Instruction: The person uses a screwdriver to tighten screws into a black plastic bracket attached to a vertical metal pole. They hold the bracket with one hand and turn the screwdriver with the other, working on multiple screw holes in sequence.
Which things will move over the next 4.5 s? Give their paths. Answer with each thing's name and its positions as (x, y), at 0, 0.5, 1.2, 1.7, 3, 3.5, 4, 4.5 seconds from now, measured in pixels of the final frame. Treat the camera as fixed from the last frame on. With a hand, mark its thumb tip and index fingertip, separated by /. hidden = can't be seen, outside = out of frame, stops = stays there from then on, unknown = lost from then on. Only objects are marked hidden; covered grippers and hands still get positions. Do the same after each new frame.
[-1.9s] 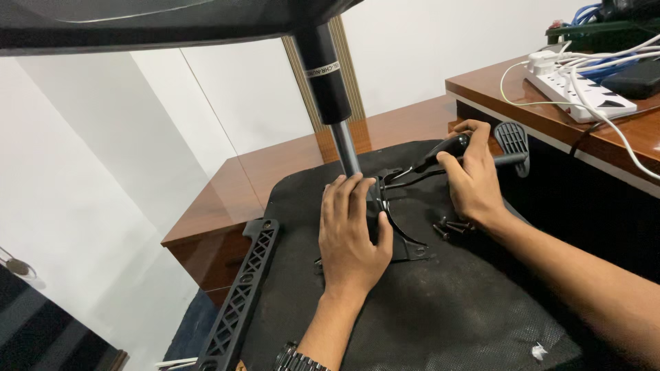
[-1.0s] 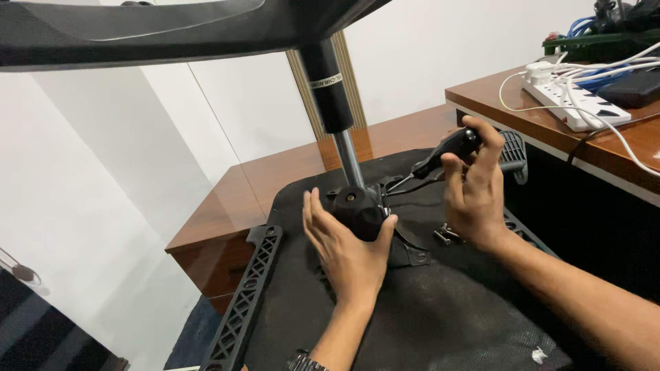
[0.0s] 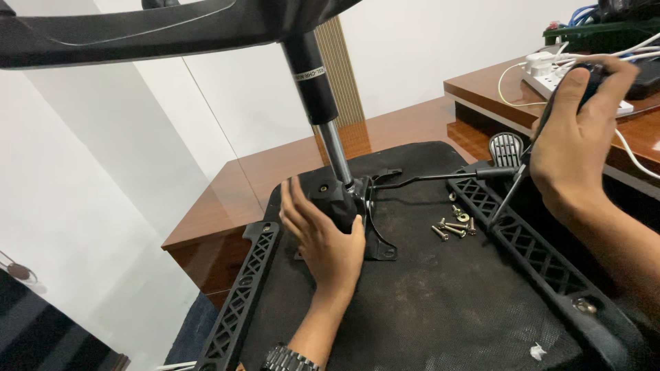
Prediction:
black-handled screwdriver: (536, 146) (557, 141) (563, 213) (607, 231) (514, 306) (467, 142) (460, 152) (465, 165)
left hand: (357, 214)/(295, 180) (376, 203)/(291, 186) (345, 207)/(324, 201) (339, 215)/(321, 199) (329, 190)/(284, 170) (388, 211)/(329, 172) (368, 233)/(336, 184) (360, 241)/(339, 192)
right hand: (573, 74)/(578, 78) (532, 90)/(565, 80) (496, 176)/(510, 157) (513, 189)/(531, 187) (410, 284)/(431, 285) (465, 96)/(461, 90) (480, 118)/(504, 120) (485, 136)/(509, 136)

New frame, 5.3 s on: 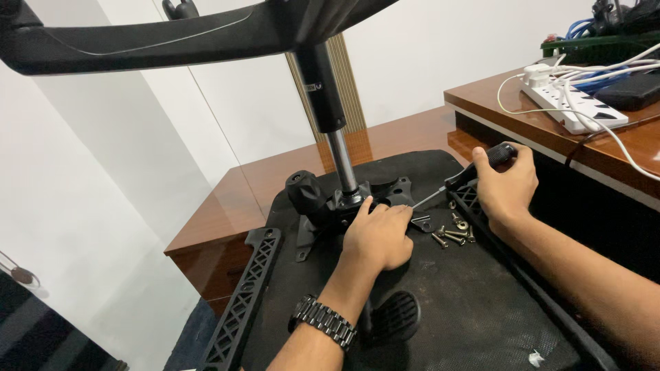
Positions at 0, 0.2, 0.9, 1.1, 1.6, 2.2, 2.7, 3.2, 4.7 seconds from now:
black-handled screwdriver: (464, 176) (463, 177) (465, 178) (466, 180) (464, 176) (462, 173) (462, 178) (458, 170) (453, 166)
left hand: (402, 235)/(407, 208) (402, 237)/(408, 205) (402, 238)/(409, 207) (403, 240)/(409, 207) (402, 238)/(408, 207) (403, 237)/(409, 207) (401, 237)/(408, 207) (402, 237)/(408, 206) (414, 244)/(414, 197)
right hand: (480, 152)/(509, 149) (483, 154)/(508, 148) (494, 145)/(504, 153) (479, 152)/(505, 154) (480, 149)/(501, 150) (471, 155)/(508, 148) (483, 152)/(512, 148) (466, 144)/(493, 134) (457, 144)/(484, 114)

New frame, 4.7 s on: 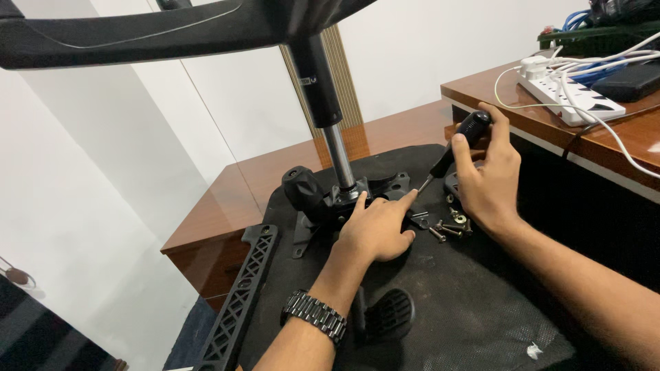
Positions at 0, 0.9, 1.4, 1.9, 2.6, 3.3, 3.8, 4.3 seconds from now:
left hand: (411, 236)/(410, 190) (421, 235)/(407, 191) (421, 234)/(407, 194) (418, 229)/(408, 204) (416, 230)/(407, 206) (416, 230)/(407, 204) (418, 230)/(407, 204) (417, 230)/(404, 196)
right hand: (453, 134)/(480, 103) (449, 143)/(497, 102) (456, 138)/(492, 103) (458, 148)/(509, 106) (463, 135)/(492, 116) (462, 139)/(497, 106) (466, 140)/(500, 108) (465, 141)/(498, 111)

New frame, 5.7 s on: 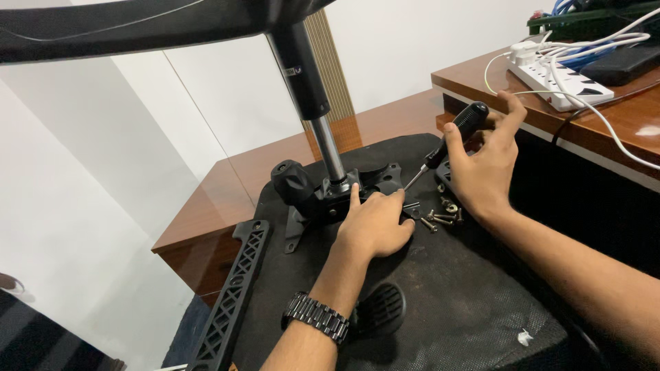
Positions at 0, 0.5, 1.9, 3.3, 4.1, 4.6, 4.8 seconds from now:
right hand: (453, 127)/(495, 97) (448, 129)/(488, 100) (448, 132)/(482, 104) (454, 126)/(482, 101) (443, 127)/(480, 108) (450, 134)/(487, 98) (442, 136)/(483, 98)

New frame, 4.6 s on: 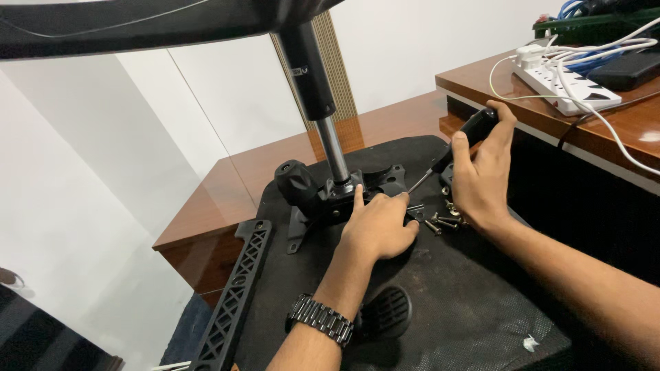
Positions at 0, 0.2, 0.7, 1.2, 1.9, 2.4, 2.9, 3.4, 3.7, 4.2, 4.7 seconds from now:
left hand: (414, 223)/(403, 199) (412, 223)/(403, 204) (411, 224)/(401, 204) (413, 225)/(401, 205) (413, 225)/(396, 184) (412, 224)/(397, 188) (412, 224)/(397, 191) (413, 223)/(397, 199) (413, 225)/(396, 195) (413, 224)/(394, 186) (413, 225)/(397, 190)
right hand: (456, 136)/(495, 100) (448, 138)/(491, 101) (446, 132)/(489, 107) (448, 138)/(486, 100) (444, 136)/(484, 99) (446, 133)/(479, 109) (445, 133)/(476, 98) (455, 134)/(480, 95) (442, 137)/(477, 98) (444, 132)/(475, 102) (448, 129)/(479, 103)

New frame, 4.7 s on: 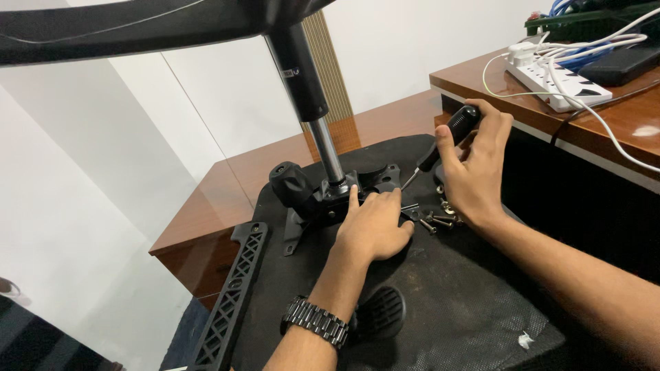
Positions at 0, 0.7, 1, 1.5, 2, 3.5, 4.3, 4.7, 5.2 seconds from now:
left hand: (409, 225)/(393, 191) (413, 219)/(392, 169) (412, 226)/(393, 182) (390, 224)/(375, 176) (390, 226)/(377, 178) (399, 225)/(393, 182) (399, 228)/(385, 179) stops
right hand: (442, 129)/(472, 103) (442, 130)/(476, 92) (450, 123)/(479, 113) (461, 123)/(479, 102) (463, 128)/(483, 101) (464, 126)/(475, 107) (453, 129)/(482, 100) (453, 130)/(480, 110) (460, 122)/(489, 112)

